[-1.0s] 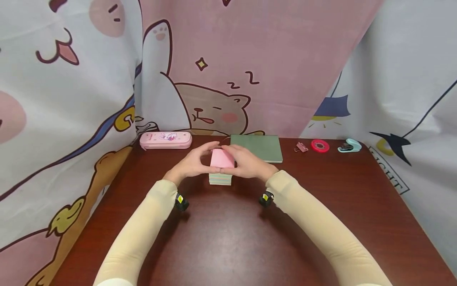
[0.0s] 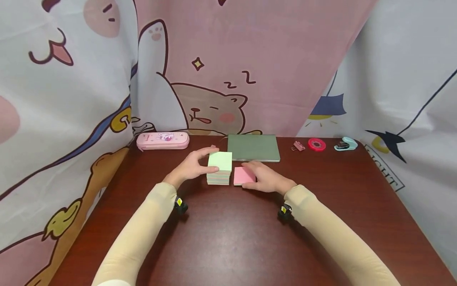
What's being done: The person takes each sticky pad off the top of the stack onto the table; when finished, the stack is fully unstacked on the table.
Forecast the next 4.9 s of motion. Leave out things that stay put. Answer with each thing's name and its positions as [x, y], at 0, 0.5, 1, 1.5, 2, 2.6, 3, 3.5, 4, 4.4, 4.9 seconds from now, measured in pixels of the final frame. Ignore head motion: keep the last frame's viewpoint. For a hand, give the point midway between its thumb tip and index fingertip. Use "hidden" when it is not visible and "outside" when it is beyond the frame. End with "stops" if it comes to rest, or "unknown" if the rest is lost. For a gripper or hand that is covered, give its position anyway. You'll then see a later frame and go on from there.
green sticky pad: [220, 160] [220, 160] [220, 160] [220, 160] [224, 160] [265, 172] [263, 175] [263, 175] [260, 178] stops
green sticky pad: hidden hidden hidden hidden hidden [220, 162] [220, 162] [220, 162] [220, 162] [222, 161] [268, 168]
right hand: [247, 175] [243, 175] [243, 175] [238, 163] [230, 160] [270, 172] [268, 176] [267, 176] [232, 161] [225, 163] [270, 168]

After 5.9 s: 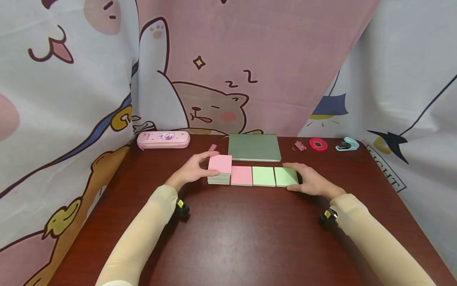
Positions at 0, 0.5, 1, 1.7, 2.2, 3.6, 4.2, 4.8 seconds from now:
pink sticky pad: [220, 164] [220, 164] [220, 164] [227, 164] [276, 170] [309, 178] stops
right hand: [291, 177] [290, 176] [244, 163] [230, 165] [280, 171] [313, 178] [272, 162] [227, 167]

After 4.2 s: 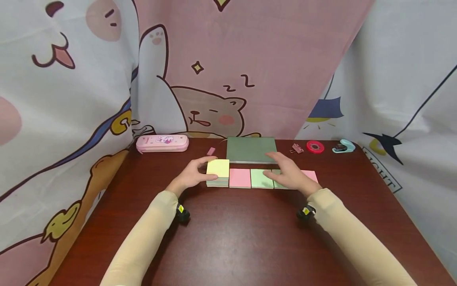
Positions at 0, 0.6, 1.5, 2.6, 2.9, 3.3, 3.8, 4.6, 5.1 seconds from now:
yellow sticky pad: [218, 168] [218, 167] [234, 183] [221, 205] [218, 201] stops
green sticky pad: hidden hidden [218, 169] [218, 169] [218, 169] [218, 169] [218, 169] [219, 169] [241, 179]
right hand: [270, 163] [225, 170] [241, 186] [234, 206] [231, 203] [229, 202] [233, 188] [224, 170] [246, 182]

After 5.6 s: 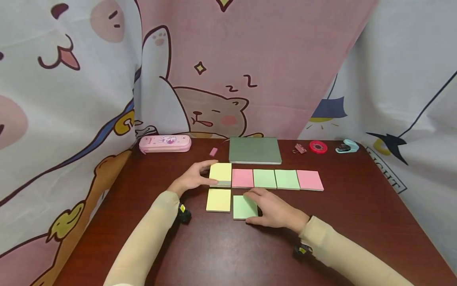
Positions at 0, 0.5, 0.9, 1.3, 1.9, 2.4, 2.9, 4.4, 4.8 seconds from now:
yellow sticky pad: [221, 172] [221, 172] [221, 172] [221, 172] [221, 172] [221, 172] [220, 172] [268, 203] [267, 202]
right hand: [250, 208] [249, 204] [249, 203] [249, 203] [249, 202] [234, 176] [223, 172] [271, 206] [270, 204]

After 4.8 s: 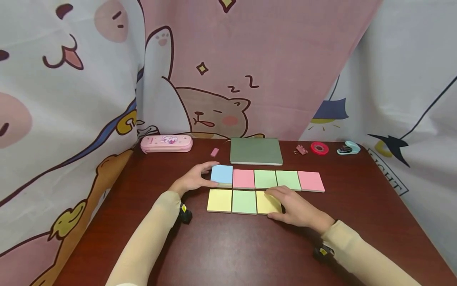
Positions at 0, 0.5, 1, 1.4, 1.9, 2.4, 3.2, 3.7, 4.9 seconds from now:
blue sticky pad: [221, 174] [221, 174] [221, 174] [221, 174] [221, 174] [227, 171] [292, 195] [295, 204] [292, 202]
right hand: [272, 205] [272, 205] [271, 203] [253, 183] [226, 177] [232, 173] [296, 198] [299, 206] [298, 205]

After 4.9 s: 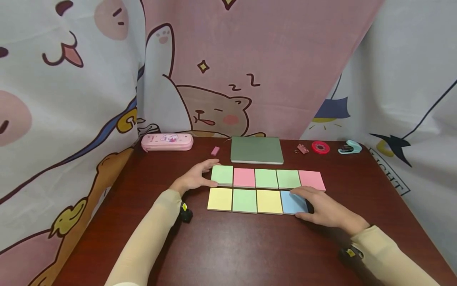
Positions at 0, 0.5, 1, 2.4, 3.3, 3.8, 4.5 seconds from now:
green sticky pad: [222, 174] [222, 174] [222, 174] [222, 172] [301, 181] [321, 198] [321, 205]
right hand: [298, 204] [295, 199] [254, 175] [227, 173] [308, 183] [327, 201] [328, 208]

